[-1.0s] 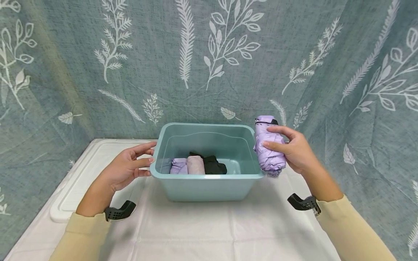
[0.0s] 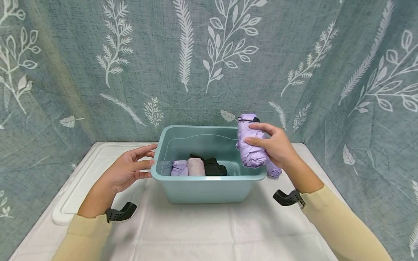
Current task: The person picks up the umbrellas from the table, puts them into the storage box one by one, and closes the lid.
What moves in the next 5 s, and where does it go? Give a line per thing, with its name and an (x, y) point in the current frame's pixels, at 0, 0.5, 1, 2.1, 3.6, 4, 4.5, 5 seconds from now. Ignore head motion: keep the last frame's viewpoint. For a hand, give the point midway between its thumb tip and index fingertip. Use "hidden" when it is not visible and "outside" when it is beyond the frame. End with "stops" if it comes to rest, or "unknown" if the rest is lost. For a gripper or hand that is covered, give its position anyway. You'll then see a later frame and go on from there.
crinkled lavender folded umbrella: (251, 141) (245, 140) (235, 142) (225, 148) (219, 158) (219, 163) (220, 165) (218, 167)
right hand: (237, 134) (231, 133) (221, 134) (208, 142) (202, 155) (202, 159) (203, 162) (204, 164)

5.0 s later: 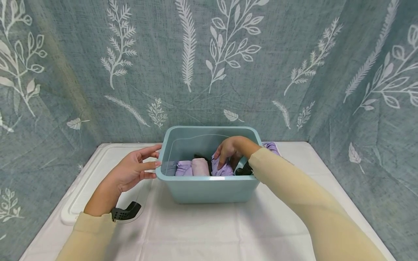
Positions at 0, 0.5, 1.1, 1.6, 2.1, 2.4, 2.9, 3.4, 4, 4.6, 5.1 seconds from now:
crinkled lavender folded umbrella: (221, 167) (222, 167) (225, 165) (230, 167) stops
right hand: (208, 164) (210, 164) (212, 161) (212, 158) (213, 150) (217, 143) (231, 133) (250, 126) (269, 130) (271, 137) (267, 143)

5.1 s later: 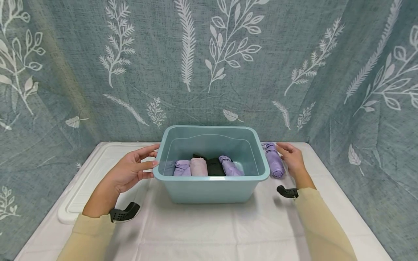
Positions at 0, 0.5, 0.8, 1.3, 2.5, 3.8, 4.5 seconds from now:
right hand: (266, 144) (262, 149) (260, 151) (260, 154) (260, 154) (258, 157) (259, 159)

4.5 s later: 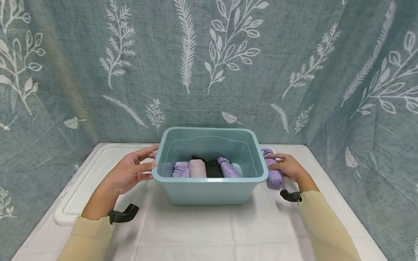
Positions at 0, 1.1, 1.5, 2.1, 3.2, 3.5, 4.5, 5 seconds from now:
smooth purple folded umbrella: (272, 169) (275, 168) (277, 169) (278, 160) (251, 145) (245, 142) (235, 151) (231, 157)
right hand: (257, 161) (261, 160) (262, 162) (264, 153) (238, 135) (232, 133) (216, 144) (212, 151)

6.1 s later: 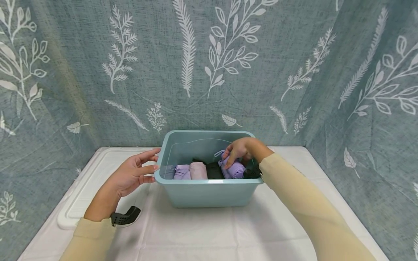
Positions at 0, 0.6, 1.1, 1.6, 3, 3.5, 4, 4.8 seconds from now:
right hand: (216, 164) (219, 166) (221, 168) (220, 161) (235, 149) (253, 156) (253, 172) (246, 181)

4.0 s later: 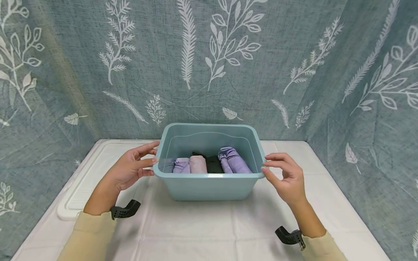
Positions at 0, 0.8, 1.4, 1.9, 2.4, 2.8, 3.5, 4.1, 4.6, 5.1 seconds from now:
left hand: (153, 150) (152, 150) (152, 150) (149, 150) (128, 154) (113, 161) (115, 166) stops
right hand: (253, 167) (246, 176) stops

